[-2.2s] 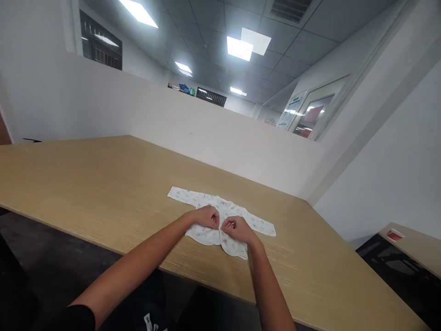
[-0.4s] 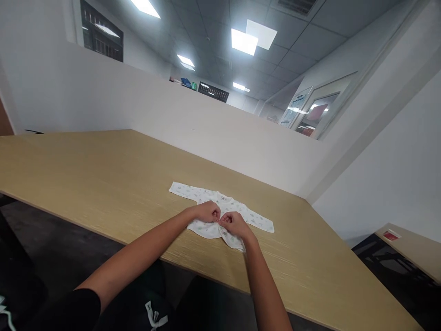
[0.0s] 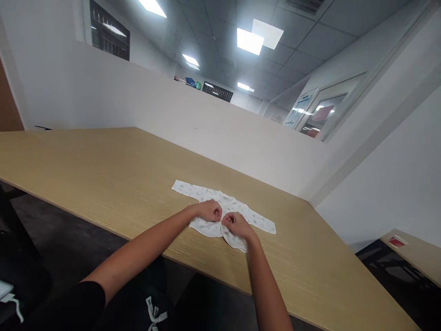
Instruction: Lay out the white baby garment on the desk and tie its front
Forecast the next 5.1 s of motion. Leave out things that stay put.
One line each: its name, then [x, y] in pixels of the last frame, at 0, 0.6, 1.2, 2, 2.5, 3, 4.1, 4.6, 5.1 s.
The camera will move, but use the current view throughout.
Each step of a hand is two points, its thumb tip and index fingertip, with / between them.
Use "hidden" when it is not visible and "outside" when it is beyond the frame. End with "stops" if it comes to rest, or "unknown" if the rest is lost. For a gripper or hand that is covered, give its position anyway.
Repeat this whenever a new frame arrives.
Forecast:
left hand: [220, 221]/[219, 219] [217, 210]/[216, 208] [225, 216]/[225, 204] [233, 204]/[230, 209] [232, 208]/[229, 212] [229, 210]/[226, 213] [229, 214]/[224, 218] stops
right hand: [223, 222]/[224, 224] [227, 218]/[225, 218] [230, 213]/[227, 214] [233, 202]/[229, 214] [231, 205]/[227, 216] [229, 207]/[225, 217] [227, 212]/[223, 219] stops

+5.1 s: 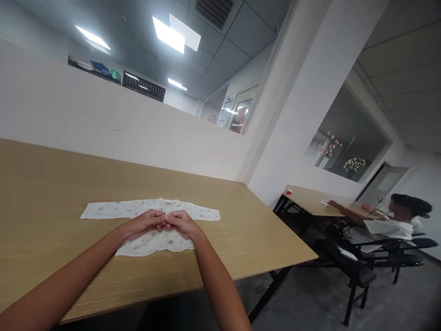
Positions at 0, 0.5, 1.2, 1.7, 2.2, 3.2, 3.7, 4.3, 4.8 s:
left hand: [168, 219]/[166, 225] [168, 219]/[166, 224] [167, 215]/[166, 220] [166, 215]/[165, 220] [167, 214]/[166, 220] [150, 209]/[148, 206] [148, 209]/[142, 202] [121, 204]/[120, 201] [121, 201]/[121, 201]
right hand: [165, 218]/[164, 223] [166, 217]/[165, 224] [166, 213]/[165, 220] [167, 214]/[165, 219] [166, 213]/[164, 218] [184, 210]/[182, 208] unknown

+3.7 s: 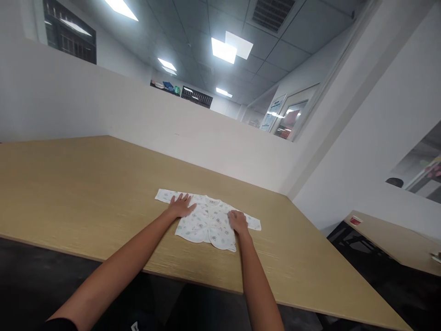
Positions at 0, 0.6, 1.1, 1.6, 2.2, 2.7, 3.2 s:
white patterned baby garment: [208, 221] [210, 221] [208, 222] [209, 220] [209, 220] [220, 175] [203, 221]
left hand: [196, 204]/[191, 197] [178, 195]/[177, 192] [179, 192]/[178, 193] [180, 189]/[180, 190] [179, 186]/[179, 189] [186, 151]/[185, 153] [151, 206]/[153, 203]

